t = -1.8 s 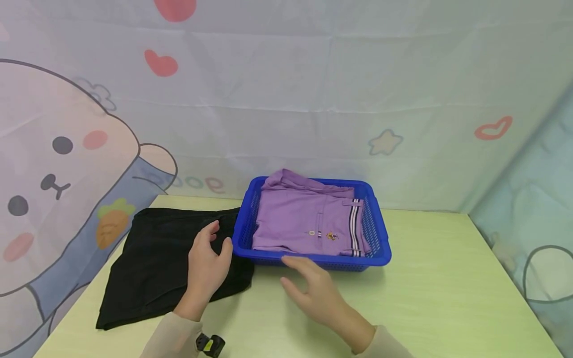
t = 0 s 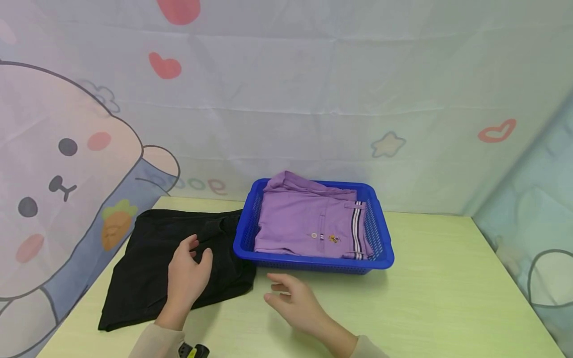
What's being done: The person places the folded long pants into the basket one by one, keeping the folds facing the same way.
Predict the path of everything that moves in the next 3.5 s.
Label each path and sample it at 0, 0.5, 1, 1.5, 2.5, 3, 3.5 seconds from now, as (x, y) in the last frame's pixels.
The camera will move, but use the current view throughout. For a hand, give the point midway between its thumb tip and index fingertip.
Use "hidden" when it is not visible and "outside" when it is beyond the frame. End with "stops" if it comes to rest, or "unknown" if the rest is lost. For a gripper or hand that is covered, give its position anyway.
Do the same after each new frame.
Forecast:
left hand: (205, 238) (201, 245) (194, 247) (185, 249) (156, 257) (146, 260) (141, 264)

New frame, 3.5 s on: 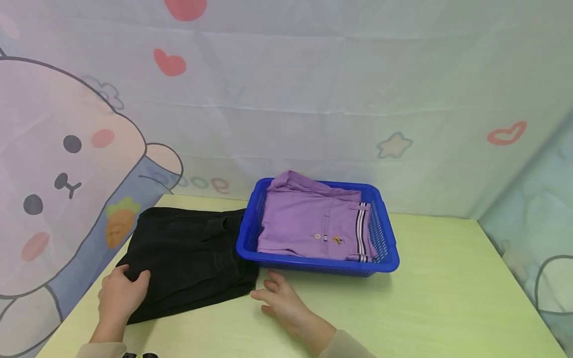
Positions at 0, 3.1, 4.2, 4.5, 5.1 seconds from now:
right hand: (261, 276) (237, 264) (234, 259) (233, 258) (230, 255)

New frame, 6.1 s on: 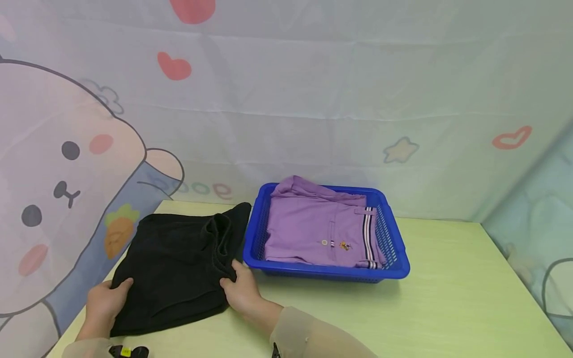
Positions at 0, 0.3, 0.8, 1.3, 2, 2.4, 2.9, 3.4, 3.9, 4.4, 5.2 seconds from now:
folded black pants: (179, 271) (178, 270) (177, 270) (175, 272) (170, 277) (169, 277) (169, 275) (170, 272) (169, 269) (169, 266) (172, 262)
right hand: (230, 262) (227, 262) (219, 262) (218, 262) (216, 265) (216, 263) (218, 261) (221, 258) (222, 255) (225, 251) (228, 248)

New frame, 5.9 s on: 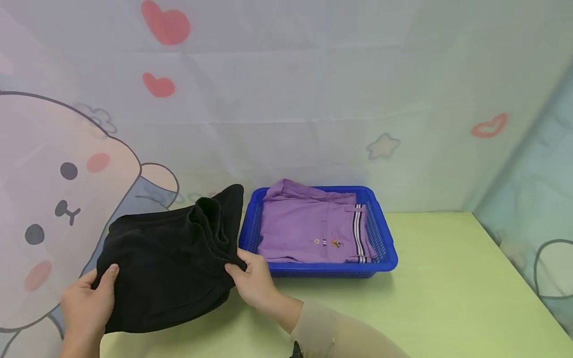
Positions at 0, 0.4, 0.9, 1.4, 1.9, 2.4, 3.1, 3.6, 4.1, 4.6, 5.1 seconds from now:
folded black pants: (169, 266) (170, 265) (173, 259) (177, 256) (180, 254) (183, 250) (192, 247) (196, 247) (202, 243) (206, 241) (211, 239)
left hand: (121, 259) (123, 260) (126, 255) (130, 253) (133, 249) (135, 244) (142, 239) (146, 240) (152, 236) (156, 236) (162, 234)
right hand: (225, 248) (227, 246) (231, 243) (235, 243) (239, 242) (244, 239) (253, 239) (257, 238) (262, 235) (266, 235) (272, 234)

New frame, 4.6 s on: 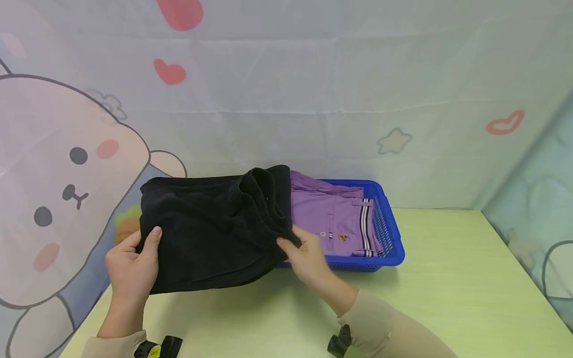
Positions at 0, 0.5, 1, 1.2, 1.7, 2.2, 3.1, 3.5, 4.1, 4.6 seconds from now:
folded black pants: (215, 231) (220, 229) (225, 226) (228, 227) (231, 228) (236, 226) (247, 226) (251, 225) (257, 222) (262, 220)
left hand: (166, 224) (172, 223) (177, 220) (179, 220) (184, 223) (188, 220) (199, 219) (203, 218) (209, 215) (213, 213)
right hand: (274, 227) (280, 226) (284, 224) (285, 226) (287, 228) (291, 225) (300, 226) (305, 225) (310, 224) (315, 223)

